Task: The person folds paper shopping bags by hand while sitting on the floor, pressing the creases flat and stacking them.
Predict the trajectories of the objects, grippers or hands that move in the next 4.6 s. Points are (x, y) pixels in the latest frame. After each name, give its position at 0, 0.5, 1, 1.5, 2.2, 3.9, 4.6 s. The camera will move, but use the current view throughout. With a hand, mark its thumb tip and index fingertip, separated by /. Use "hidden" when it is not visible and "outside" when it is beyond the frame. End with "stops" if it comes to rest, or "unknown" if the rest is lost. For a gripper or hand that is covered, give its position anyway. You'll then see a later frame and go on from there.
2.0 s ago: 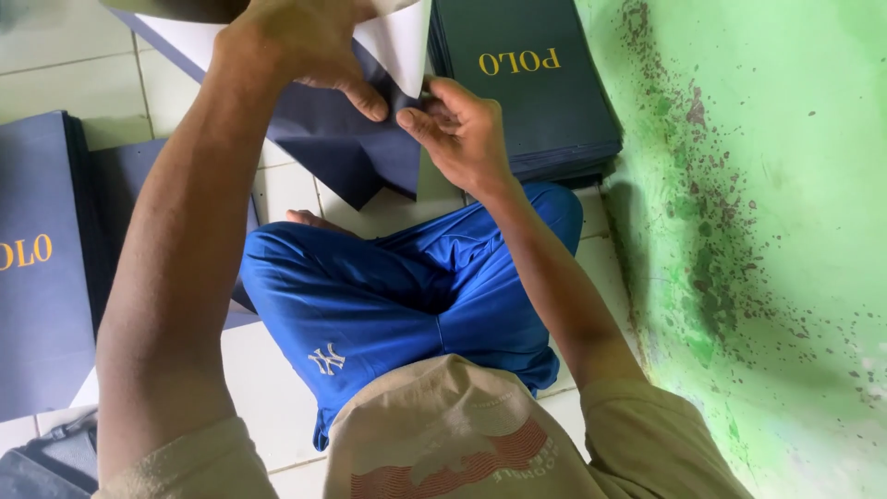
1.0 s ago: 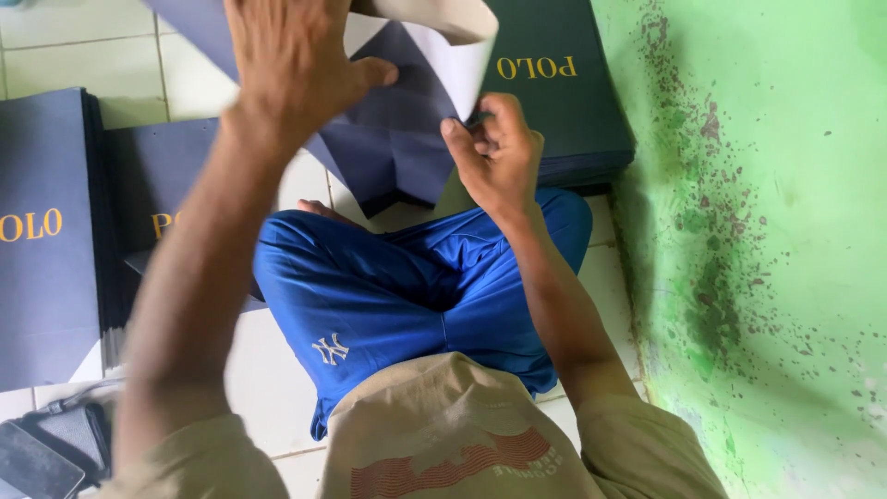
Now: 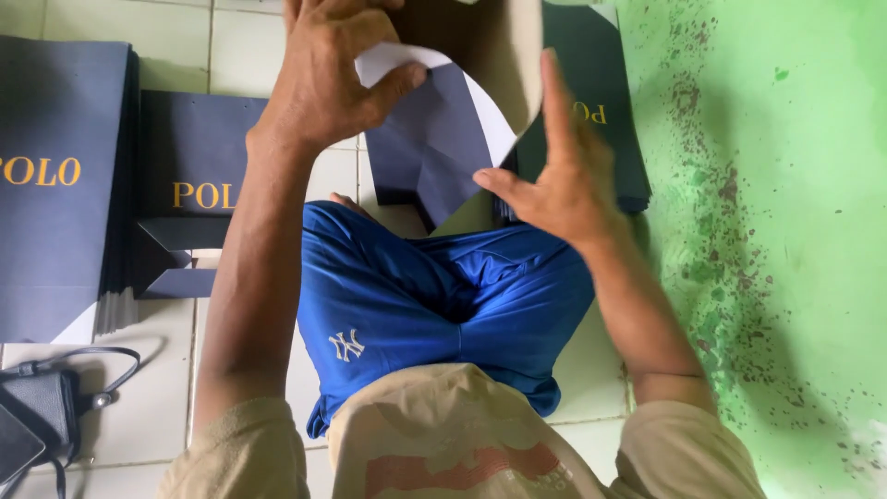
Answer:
navy POLO paper bag: (441, 97) (428, 99) (435, 98) (460, 101) (473, 94) (495, 107) (495, 114)
left hand: (416, 71)/(392, 55) (378, 66)/(351, 60) (384, 77)/(381, 56) (410, 90)/(393, 50) (396, 96)/(400, 60) (406, 97)/(411, 119) (409, 92)/(406, 69)
right hand: (472, 172)/(540, 63) (496, 102)/(519, 88) (482, 110)/(488, 81) (404, 72)/(426, 56) (414, 57)/(391, 25) (414, 56)/(422, 43) (414, 46)/(443, 60)

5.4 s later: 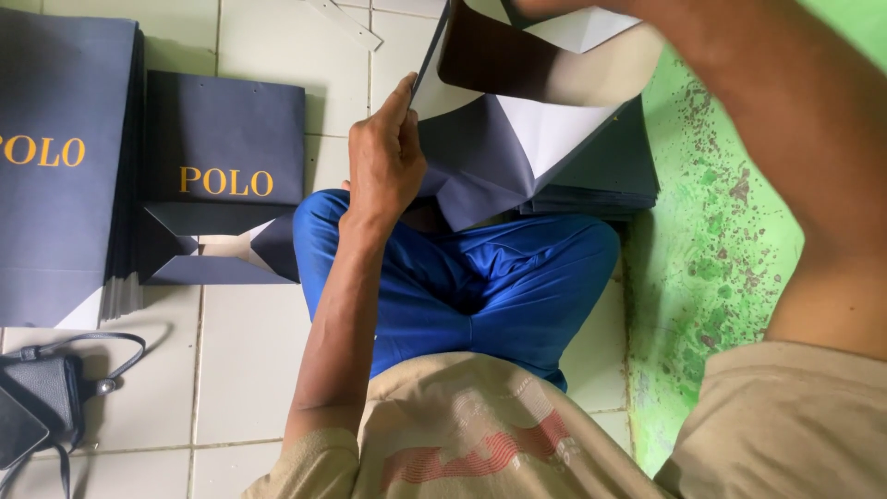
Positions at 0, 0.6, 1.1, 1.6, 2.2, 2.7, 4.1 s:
navy POLO paper bag: (513, 104) (511, 105) (476, 104) (481, 109) (485, 106) (486, 98) (489, 90)
left hand: (403, 117)/(411, 74) (400, 135)/(406, 66) (370, 117)/(368, 45) (528, 206)/(513, 176) (514, 167)/(521, 164) (511, 149)/(512, 151) (522, 148)/(513, 148)

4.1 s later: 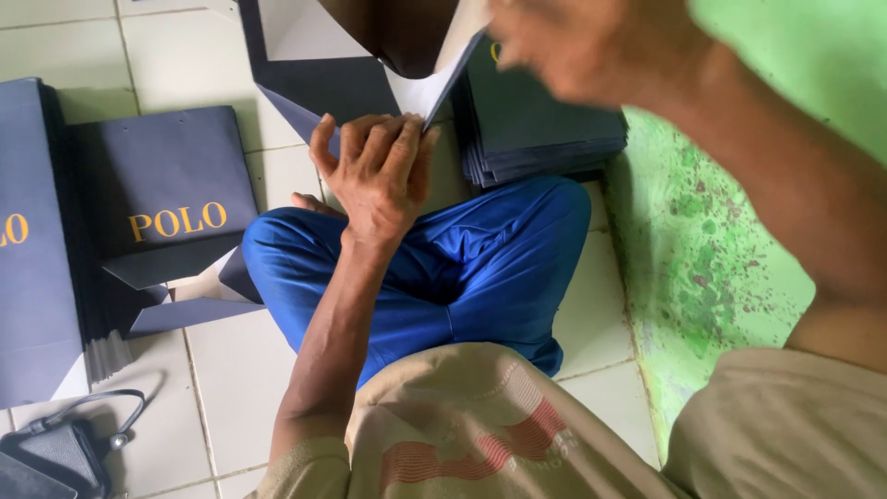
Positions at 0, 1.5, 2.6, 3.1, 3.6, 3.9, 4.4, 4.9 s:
navy POLO paper bag: (367, 69) (379, 54) (388, 65) (416, 76) (448, 71) (449, 70) (448, 59) (462, 87)
left hand: (430, 123)/(419, 126) (418, 129)/(419, 129) (309, 124)/(228, 77) (365, 137)/(356, 126) (391, 125)/(386, 143) (397, 108)/(389, 104) (394, 103)/(372, 128) (442, 71)/(367, 67)
right hand: (492, 35)/(511, 36) (459, 66)/(465, 75) (509, 86)/(508, 73) (427, 146)/(430, 102) (446, 113)/(448, 103) (471, 71)/(484, 81) (449, 26)/(477, 24) outside

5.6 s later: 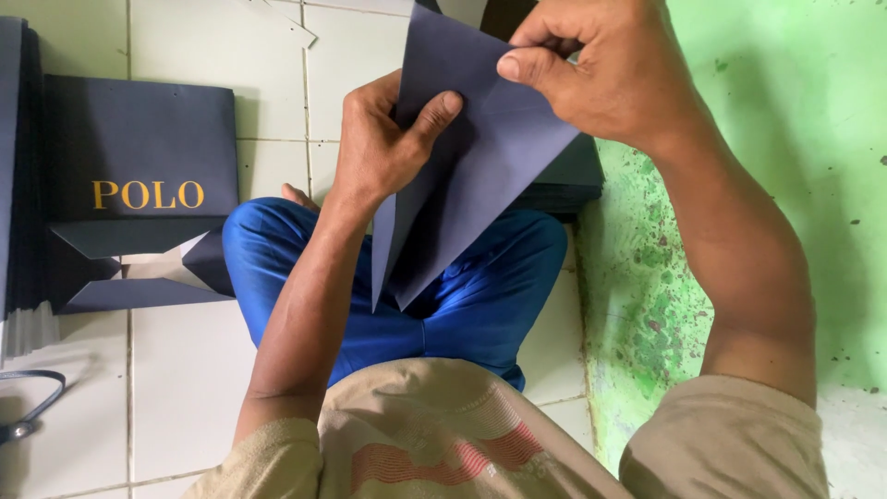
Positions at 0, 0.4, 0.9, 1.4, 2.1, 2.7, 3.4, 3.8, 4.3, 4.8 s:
navy POLO paper bag: (471, 132) (468, 138) (470, 139) (456, 139) (463, 147) (462, 151) (467, 133) (453, 120) stops
left hand: (461, 97)/(417, 128) (450, 87)/(396, 132) (436, 70)/(408, 110) (412, 82)/(395, 113) (463, 117)/(425, 106) (468, 128)/(419, 142) (449, 102)/(433, 119) (425, 88)/(381, 125) (418, 95)/(405, 112) (414, 107)/(396, 143)
right hand: (503, 57)/(519, 62) (494, 94)/(519, 100) (479, 121)/(505, 127) (495, 132)/(521, 139) (506, 84)/(523, 82) (480, 96)/(495, 97) (515, 175)/(459, 112) (576, 121)/(548, 92) (536, 107)/(543, 126) (590, 79)/(592, 38)

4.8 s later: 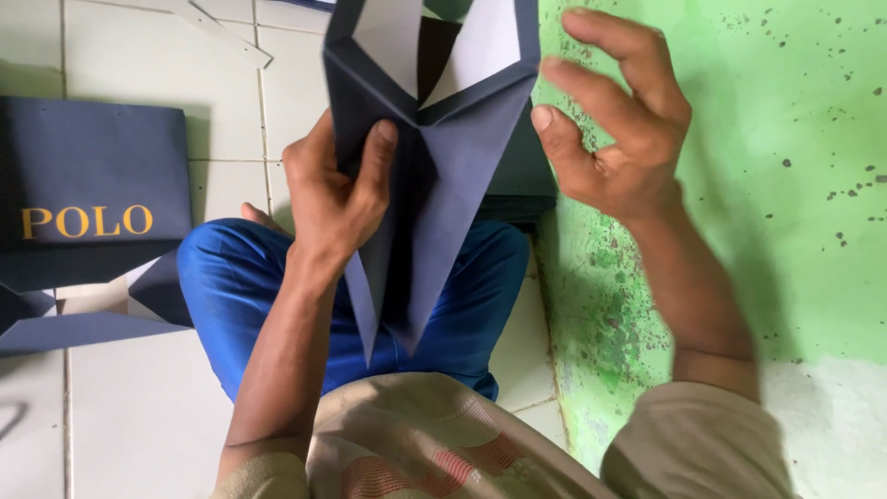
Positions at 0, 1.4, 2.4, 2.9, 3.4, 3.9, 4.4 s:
navy POLO paper bag: (423, 132) (456, 105) (481, 154) (429, 99) (394, 96) (384, 106) (375, 113)
left hand: (385, 124)/(367, 158) (421, 165)/(426, 125) (451, 98)/(402, 126) outside/(268, 19) outside (345, 155)/(289, 65) (333, 161)/(332, 133)
right hand: (546, 100)/(545, 64) (443, 114)/(447, 51) (449, 87)/(494, 95) (644, 77)/(598, 51) (469, 73)/(503, 114) (440, 83)/(458, 118) (403, 148)/(430, 118)

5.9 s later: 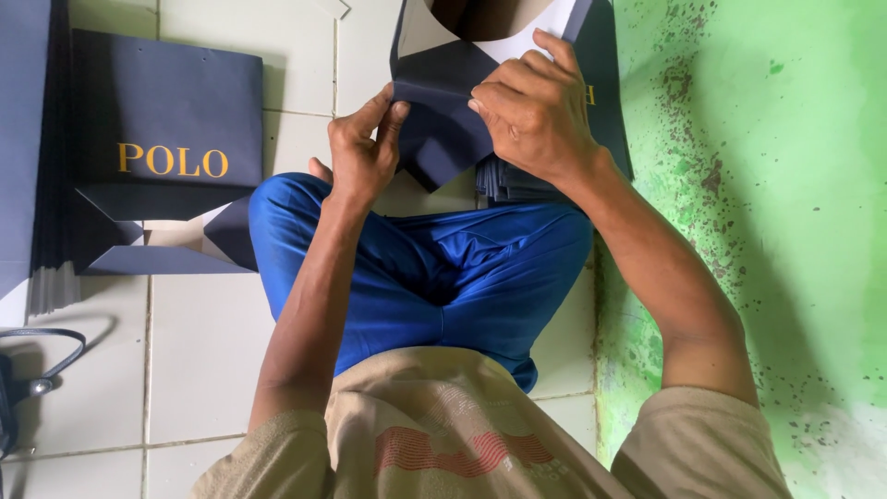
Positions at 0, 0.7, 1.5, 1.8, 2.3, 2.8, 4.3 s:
navy POLO paper bag: (464, 76) (496, 68) (491, 60) (498, 71) (491, 71) (492, 59) (481, 75)
left hand: (402, 109)/(395, 82) (427, 112)/(425, 89) (422, 93)/(423, 91) (436, 88)/(434, 82) (456, 111)/(427, 69) (440, 84)/(404, 117) (480, 60)/(436, 69)
right hand: (481, 85)/(484, 107) (442, 92)/(445, 84) (454, 99)/(454, 81) (469, 94)/(468, 83) (489, 79)/(515, 100) (503, 68)/(521, 78) outside/(560, 22)

